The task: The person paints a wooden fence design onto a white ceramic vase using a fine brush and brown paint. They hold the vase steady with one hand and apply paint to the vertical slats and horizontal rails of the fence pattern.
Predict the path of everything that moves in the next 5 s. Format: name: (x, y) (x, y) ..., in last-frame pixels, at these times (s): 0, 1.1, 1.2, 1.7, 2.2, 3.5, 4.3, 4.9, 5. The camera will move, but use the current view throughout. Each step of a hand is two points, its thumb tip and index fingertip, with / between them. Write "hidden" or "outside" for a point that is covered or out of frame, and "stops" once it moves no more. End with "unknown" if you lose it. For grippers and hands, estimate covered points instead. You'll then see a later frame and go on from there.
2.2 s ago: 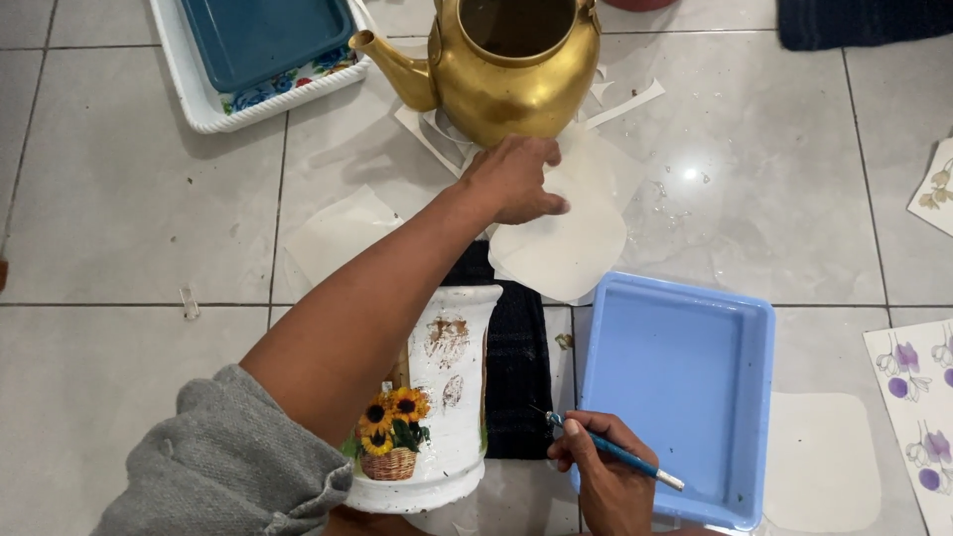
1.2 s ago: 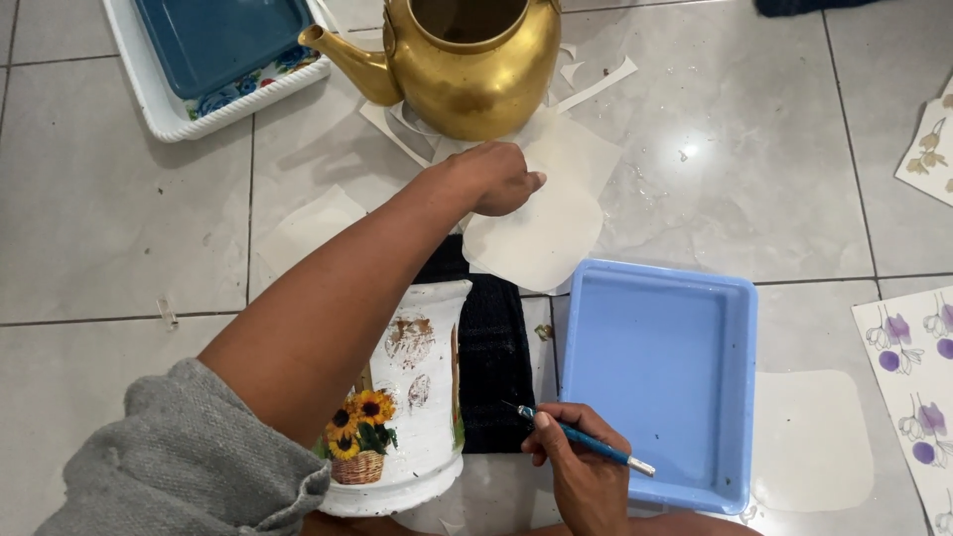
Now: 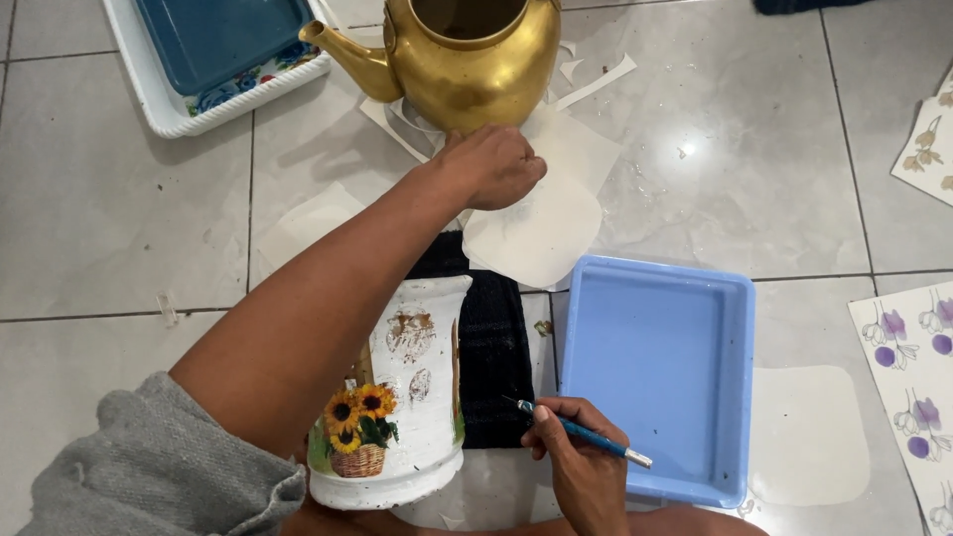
white ceramic vase with fence and sunflower design: (392, 395) (402, 390) (404, 389) (413, 391) stops
blue-handled craft knife: (581, 432) (528, 371) (522, 390) (475, 425) (481, 424) (474, 429) (493, 451) (485, 431) (480, 429)
left hand: (530, 161)/(503, 180) (371, 284)/(374, 288) (380, 282)/(376, 294) (393, 281)/(386, 306) stops
right hand: (540, 407)/(532, 406) (492, 345)/(499, 326) (483, 363)/(494, 350) (460, 410)/(471, 394) (465, 401)/(484, 393) (457, 410)/(478, 405) (480, 434)/(497, 422) (476, 421)/(487, 406) (470, 416)/(484, 402)

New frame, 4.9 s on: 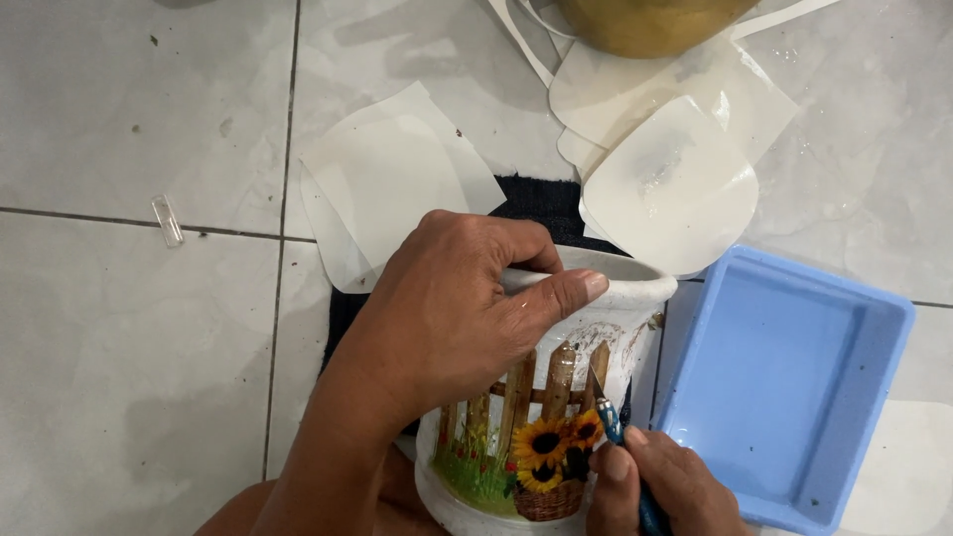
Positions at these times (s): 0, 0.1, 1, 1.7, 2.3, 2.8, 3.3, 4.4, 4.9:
blue-handled craft knife: (628, 466) (628, 465) (621, 472) (615, 478) (773, 474) (722, 458) (722, 458) (728, 453) (740, 452)
left hand: (602, 278)/(565, 309) (603, 277)/(563, 311) (602, 278)/(564, 303) (602, 279)/(565, 304) (597, 279)/(561, 309) (593, 281)/(549, 317) (591, 281)/(551, 311) (592, 282)/(544, 314) (593, 282)/(544, 318)
right hand: (619, 452)/(627, 430) (616, 449)/(626, 426) (607, 456)/(617, 440) (606, 469)/(617, 446) (734, 439)/(687, 451) (646, 421)/(644, 412) (643, 420)/(640, 415) (647, 419)/(644, 412) (663, 419)/(660, 407)

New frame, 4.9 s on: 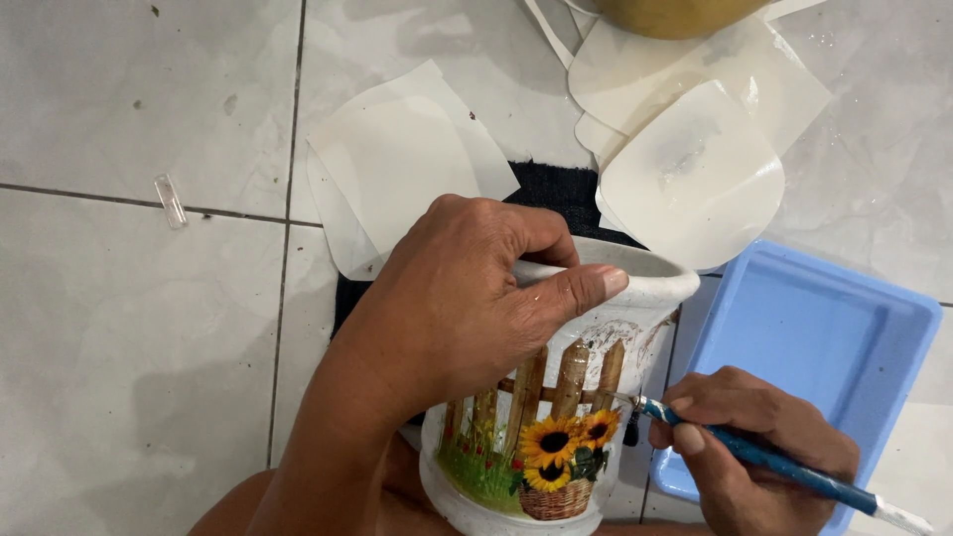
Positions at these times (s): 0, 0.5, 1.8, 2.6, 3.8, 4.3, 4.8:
blue-handled craft knife: (767, 459) (646, 475) (633, 461) (620, 470) (615, 481) (791, 461) (774, 446)
left hand: (620, 278)/(565, 314) (636, 273)/(585, 309) (633, 273)/(579, 311) (634, 273)/(576, 316) (628, 272)/(571, 313) (619, 276)/(571, 315) (617, 275)/(563, 316)
right hand: (686, 422)/(681, 409) (631, 469)/(661, 452) (613, 457)/(636, 433) (604, 472)/(622, 448) (617, 490)/(607, 476) (709, 426)/(716, 414) (682, 421)/(683, 410)

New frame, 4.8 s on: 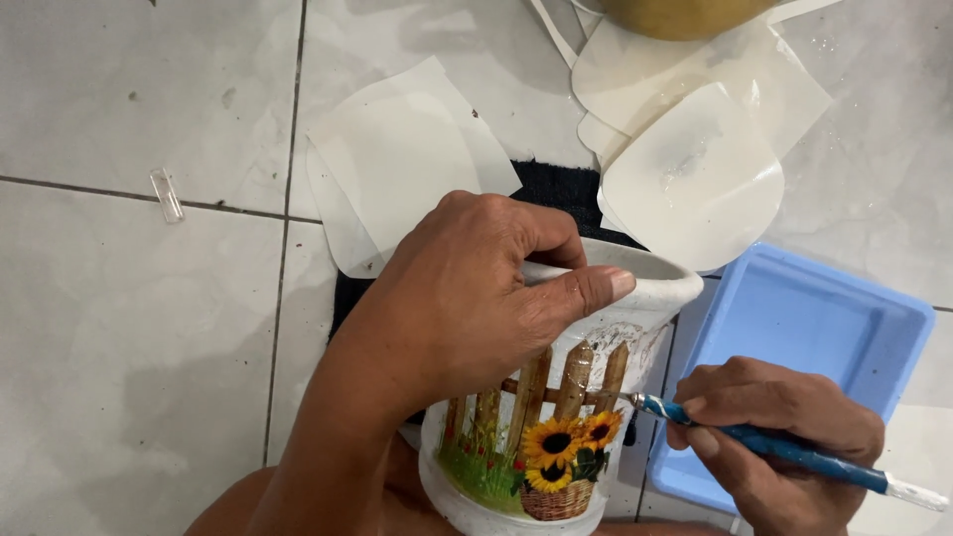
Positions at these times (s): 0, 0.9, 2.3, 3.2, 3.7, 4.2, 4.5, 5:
blue-handled craft knife: (777, 448) (773, 429) (770, 421) (764, 432) (772, 438) stops
right hand: (686, 423)/(686, 412) (690, 409)/(690, 399) (694, 403)/(688, 388) (686, 421)/(684, 407) (688, 420)/(692, 410) (681, 423)/(687, 413) (682, 417)/(685, 409) (694, 410)/(691, 404)

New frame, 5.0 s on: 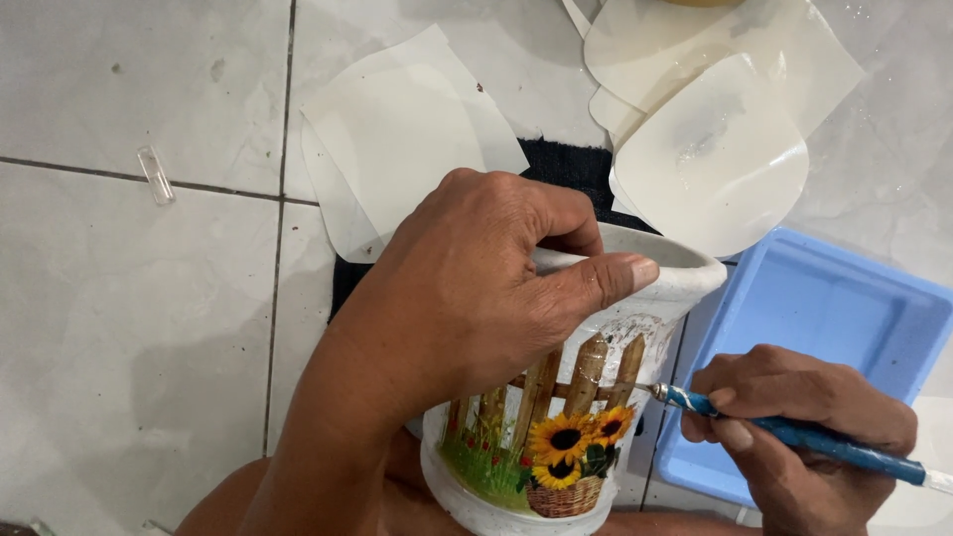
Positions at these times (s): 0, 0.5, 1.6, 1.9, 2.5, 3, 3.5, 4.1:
blue-handled craft knife: (798, 435) (792, 425) (642, 474) (639, 474) (628, 477) (620, 477) (618, 477) (654, 475)
right hand: (713, 407)/(710, 400) (710, 404)/(707, 389) (663, 476)/(616, 472) (646, 496)/(649, 455) (623, 481)/(629, 500) (623, 472)/(624, 525) (623, 474)/(617, 514) (663, 485)/(652, 486)

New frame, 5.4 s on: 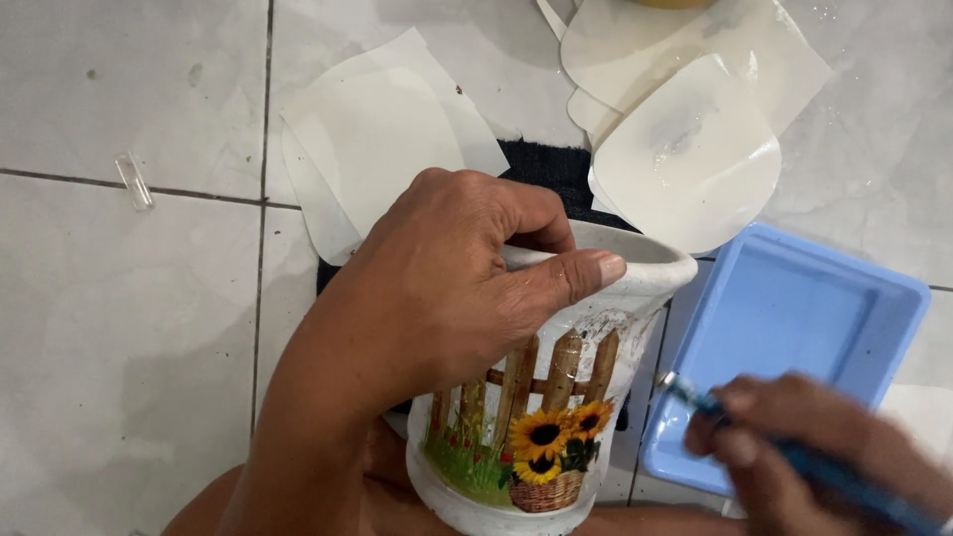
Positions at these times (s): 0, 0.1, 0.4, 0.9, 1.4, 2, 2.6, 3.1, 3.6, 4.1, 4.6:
blue-handled craft knife: (789, 454) (816, 409) (777, 412) (766, 399) (768, 383) (770, 373) (793, 380) (885, 419) (851, 433) (855, 418) (856, 416)
left hand: (612, 263)/(561, 309) (612, 265)/(564, 304) (617, 263)/(559, 308) (615, 264)/(558, 305) (616, 264)/(562, 301) (616, 265)/(566, 306) (604, 332)/(596, 279) (597, 282)/(592, 283) (666, 111)/(694, 90) (732, 113)/(788, 22) (817, 118)/(787, 44)
right hand: (721, 452)/(729, 402) (753, 396)/(767, 378) (700, 397)/(702, 384) (687, 384)/(690, 375) (696, 368)/(693, 351) (711, 357)/(709, 342) (738, 363)/(735, 333) (828, 391)/(827, 361) (815, 389)/(807, 380) (816, 376)/(798, 362) (820, 376)/(797, 363)

